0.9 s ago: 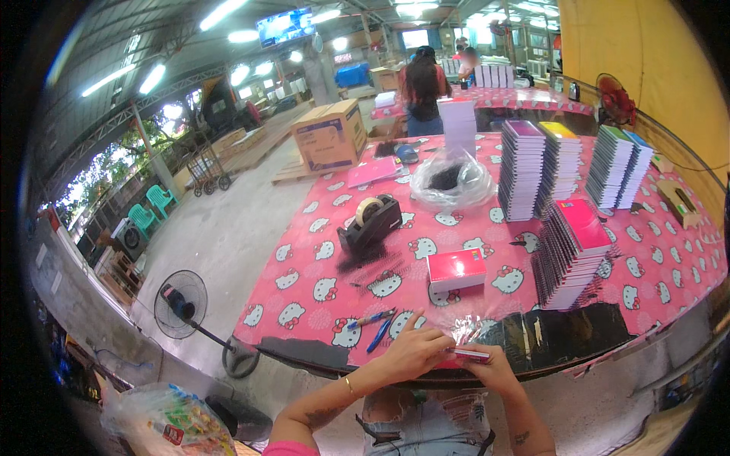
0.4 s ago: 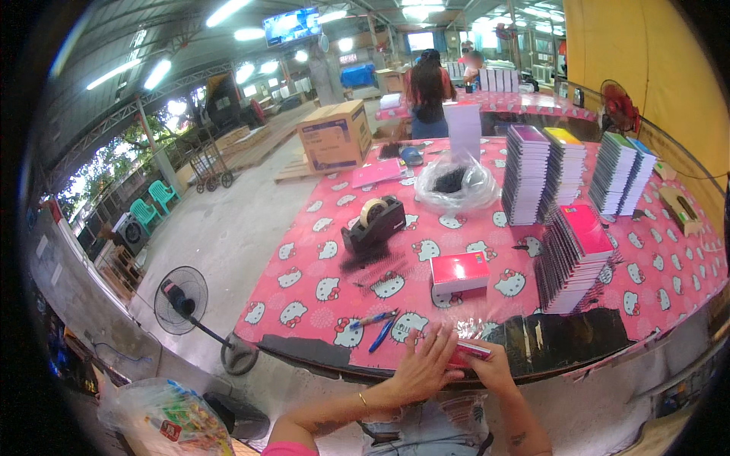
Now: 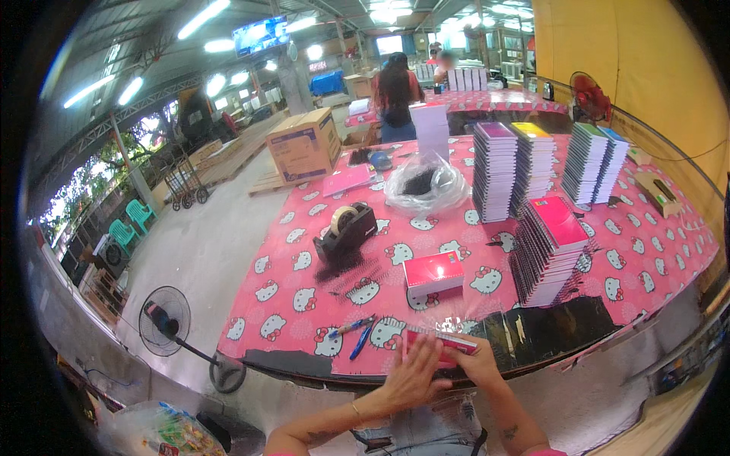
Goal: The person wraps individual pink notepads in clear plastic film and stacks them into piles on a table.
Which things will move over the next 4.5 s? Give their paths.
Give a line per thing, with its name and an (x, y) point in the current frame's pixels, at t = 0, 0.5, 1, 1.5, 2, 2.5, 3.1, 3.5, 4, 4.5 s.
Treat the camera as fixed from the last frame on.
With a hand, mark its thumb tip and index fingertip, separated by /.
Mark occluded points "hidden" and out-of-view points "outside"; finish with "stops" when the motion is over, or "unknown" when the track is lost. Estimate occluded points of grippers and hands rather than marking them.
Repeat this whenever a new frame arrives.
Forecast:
pink notepad: (439, 349) (441, 351) (442, 347) (453, 355) (449, 353) (446, 355) (446, 356) (448, 356) (453, 363) (454, 355)
left hand: (449, 375)/(436, 337) (442, 351)/(445, 332) (461, 377)/(455, 339) (457, 359)/(461, 341) (451, 358)/(457, 340) (454, 359)/(461, 342) (453, 356)/(459, 341) (452, 360)/(459, 342) (454, 367)/(460, 352) (455, 356)/(461, 343)
right hand: (444, 350)/(441, 337) (443, 353)/(439, 345) (449, 355)/(446, 339) (463, 355)/(465, 339) (467, 354)/(467, 343) (464, 354)/(464, 344) (466, 349)/(465, 343) (472, 351)/(469, 347) (470, 356)/(473, 356) (469, 356)/(470, 345)

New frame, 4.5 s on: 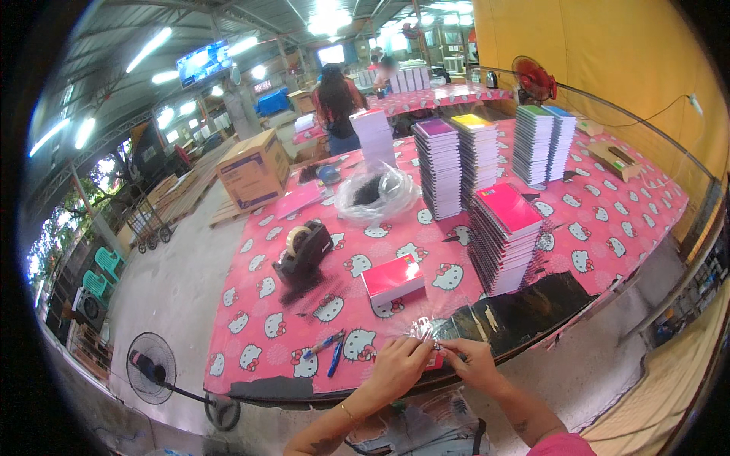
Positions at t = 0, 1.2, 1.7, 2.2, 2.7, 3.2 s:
pink notepad: (427, 357) (516, 204) stops
pink notepad: (391, 275) (391, 275) (396, 277) (440, 339) (419, 344) (431, 341)
left hand: (429, 358)/(432, 344) (487, 234)/(505, 207) (392, 300)/(395, 285) (418, 346)/(430, 323) (407, 347)/(409, 325) (392, 330)/(386, 311)
right hand: (443, 354)/(442, 344) (538, 229)/(550, 204) (472, 327)/(472, 313) (447, 339)/(452, 320) (428, 347)/(433, 324) (440, 343)/(441, 328)

